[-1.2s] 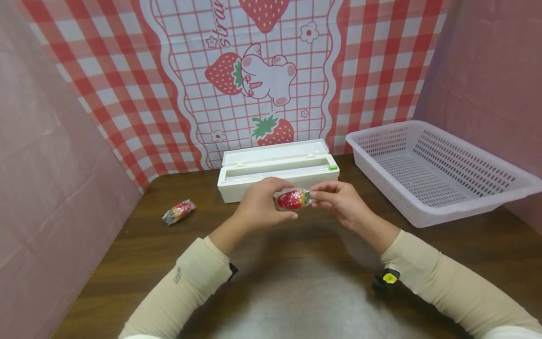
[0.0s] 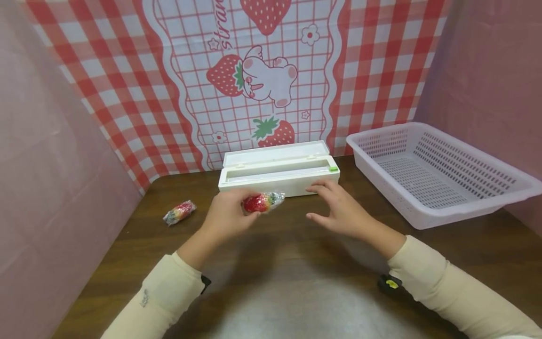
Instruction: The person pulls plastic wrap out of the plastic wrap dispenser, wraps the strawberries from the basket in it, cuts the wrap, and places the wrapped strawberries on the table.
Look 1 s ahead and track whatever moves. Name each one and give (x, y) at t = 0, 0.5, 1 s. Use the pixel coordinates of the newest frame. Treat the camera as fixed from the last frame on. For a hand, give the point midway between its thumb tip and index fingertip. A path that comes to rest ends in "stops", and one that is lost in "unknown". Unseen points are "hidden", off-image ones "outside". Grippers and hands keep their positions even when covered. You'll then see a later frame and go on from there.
plastic-wrapped red strawberry: (262, 202) (219, 209) (198, 213)
left hand: (265, 203) (223, 209) (202, 215)

